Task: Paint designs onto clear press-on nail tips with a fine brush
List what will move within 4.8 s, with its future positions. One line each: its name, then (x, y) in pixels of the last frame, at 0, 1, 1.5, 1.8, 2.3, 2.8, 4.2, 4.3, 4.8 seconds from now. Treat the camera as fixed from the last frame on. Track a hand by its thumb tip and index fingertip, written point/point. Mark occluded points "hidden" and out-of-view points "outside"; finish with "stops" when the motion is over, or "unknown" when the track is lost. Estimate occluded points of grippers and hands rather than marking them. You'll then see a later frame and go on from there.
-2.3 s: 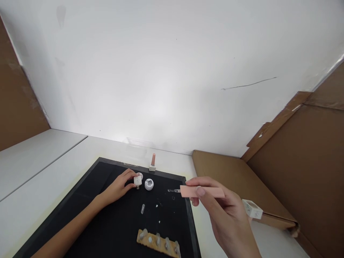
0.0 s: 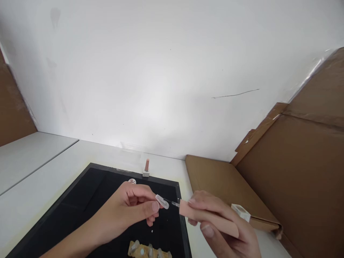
pink-handled nail polish brush: (203, 216) (194, 224) (190, 225) (198, 225) (201, 223) (203, 227) (187, 224) (189, 229) (194, 228)
left hand: (164, 204)/(163, 219) (160, 199)/(161, 209) (159, 198)/(163, 207) (159, 198)/(162, 208) (156, 197)/(165, 204) (154, 199)/(166, 204) (151, 194)/(158, 198) stops
right hand: (198, 219)/(186, 207) (185, 222)/(174, 210) (183, 220)/(170, 207) (188, 220)/(176, 212) (190, 216)/(180, 211) (192, 220)/(181, 212) (181, 218)/(169, 205) (182, 221)/(168, 212) (187, 221)/(173, 211)

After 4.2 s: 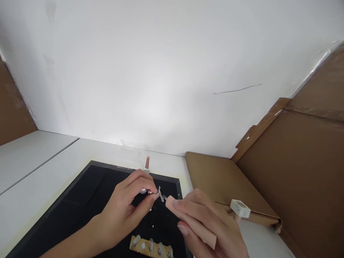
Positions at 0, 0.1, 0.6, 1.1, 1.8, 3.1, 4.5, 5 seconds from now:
pink-handled nail polish brush: (189, 220) (191, 226) (196, 224) (199, 220) (195, 228) (201, 229) (185, 230) (192, 228)
left hand: (152, 191)/(159, 195) (152, 190)/(159, 195) (153, 193)/(159, 198) (153, 192)/(160, 199) (152, 192)/(159, 199) (154, 192)/(160, 199) (163, 191)/(163, 199) (166, 196)/(168, 205)
right hand: (182, 215)/(170, 201) (183, 217)/(169, 209) (189, 217)/(174, 208) (189, 215)/(175, 203) (188, 216)/(175, 215) (192, 216)/(178, 216) (179, 227)/(164, 214) (187, 221)/(168, 208)

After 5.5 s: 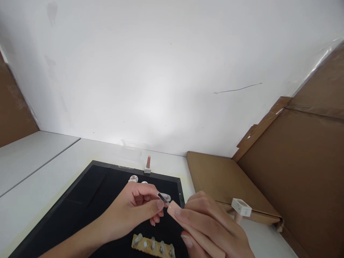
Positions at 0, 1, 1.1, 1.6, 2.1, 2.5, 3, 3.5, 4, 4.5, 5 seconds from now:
pink-handled nail polish brush: (191, 228) (197, 220) (200, 218) (204, 221) (201, 228) (200, 231) (195, 230) (199, 230) (201, 237) (195, 233) (205, 238)
clear nail tip on a small metal holder: (165, 197) (166, 202) (165, 203) (164, 202) (163, 200) (164, 199) (164, 199) (162, 200) (163, 200) (163, 200) (164, 204)
left hand: (169, 202)/(167, 216) (166, 206)/(168, 217) (165, 206)/(168, 216) (166, 207)/(168, 216) (164, 207)/(163, 214) (164, 205)/(165, 215) (165, 205)/(165, 213) (165, 208)/(164, 215) (164, 208)/(164, 215) (165, 208)/(163, 217) (167, 211)/(165, 219)
right hand: (189, 223)/(171, 208) (192, 210)/(180, 215) (195, 209)/(184, 215) (197, 213)/(186, 214) (193, 218)/(179, 215) (194, 220)/(179, 219) (192, 220)/(178, 228) (193, 219)/(177, 219) (193, 219)/(181, 227) (194, 226)/(181, 230) (197, 227)/(183, 224)

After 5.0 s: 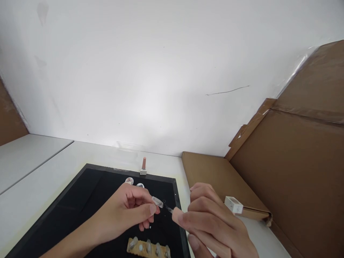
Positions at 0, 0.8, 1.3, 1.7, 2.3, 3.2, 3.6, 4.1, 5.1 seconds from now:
pink-handled nail polish brush: (197, 232) (196, 237) (193, 234) (188, 234) (186, 236) (190, 234) (195, 230) (188, 230) (203, 223)
clear nail tip on a small metal holder: (157, 202) (158, 208) (159, 208) (160, 209) (161, 210) (162, 211) (161, 211) (162, 212) (163, 220)
left hand: (161, 209)/(159, 218) (159, 213)/(158, 224) (159, 213)/(158, 225) (160, 216)/(157, 227) (161, 215)/(157, 227) (158, 214)/(159, 227) (157, 211)/(159, 224) (155, 211)/(159, 224) (154, 214)/(164, 223)
right hand: (190, 222)/(176, 220) (191, 224)/(180, 235) (189, 228)/(174, 228) (187, 228)/(173, 232) (185, 229)/(172, 235) (187, 228)/(173, 232) (189, 217)/(180, 231) (187, 222)/(175, 228) (192, 215)/(182, 228)

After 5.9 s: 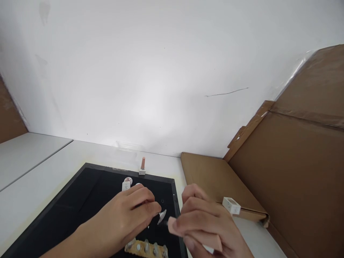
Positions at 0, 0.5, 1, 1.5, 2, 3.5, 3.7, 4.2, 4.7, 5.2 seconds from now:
pink-handled nail polish brush: (191, 234) (196, 227) (194, 218) (189, 226) (192, 235) (192, 227) (187, 239) (191, 222) (191, 217) (192, 226)
clear nail tip on a small metal holder: (162, 216) (161, 214) (161, 213) (161, 213) (161, 213) (159, 215) (159, 212) (160, 217) (159, 216) (156, 208)
left hand: (152, 210)/(161, 214) (150, 207)/(159, 209) (151, 206)/(159, 208) (151, 205)/(158, 207) (152, 206)/(159, 209) (150, 207)/(158, 212) (149, 205)/(159, 208) (150, 209)/(159, 211) (149, 205)/(159, 211) (148, 201)/(159, 210)
right hand: (186, 220)/(177, 231) (187, 218)/(179, 228) (187, 213)/(175, 220) (183, 218)/(172, 223) (181, 222)/(176, 225) (187, 218)/(172, 222) (183, 234)/(172, 239) (186, 213)/(174, 219) (187, 211)/(174, 215) (186, 213)/(171, 219)

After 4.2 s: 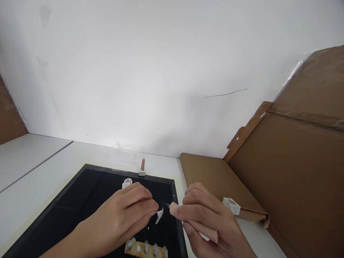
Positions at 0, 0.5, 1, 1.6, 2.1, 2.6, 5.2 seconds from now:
pink-handled nail polish brush: (190, 220) (190, 216) (191, 224) (193, 224) (189, 231) (183, 227) hidden
clear nail tip on a small metal holder: (160, 216) (158, 215) (156, 207) (154, 201) (154, 198) (155, 197) (157, 204)
left hand: (150, 208)/(158, 210) (149, 205)/(159, 210) (148, 201)/(159, 210) (153, 200)/(153, 215) (155, 200)/(156, 212) (157, 202)/(157, 215) (154, 208)/(156, 218)
right hand: (186, 212)/(173, 217) (186, 209)/(174, 213) (185, 212)/(171, 217) (190, 214)/(177, 220) (184, 220)/(171, 218) (179, 216)/(166, 217) unknown

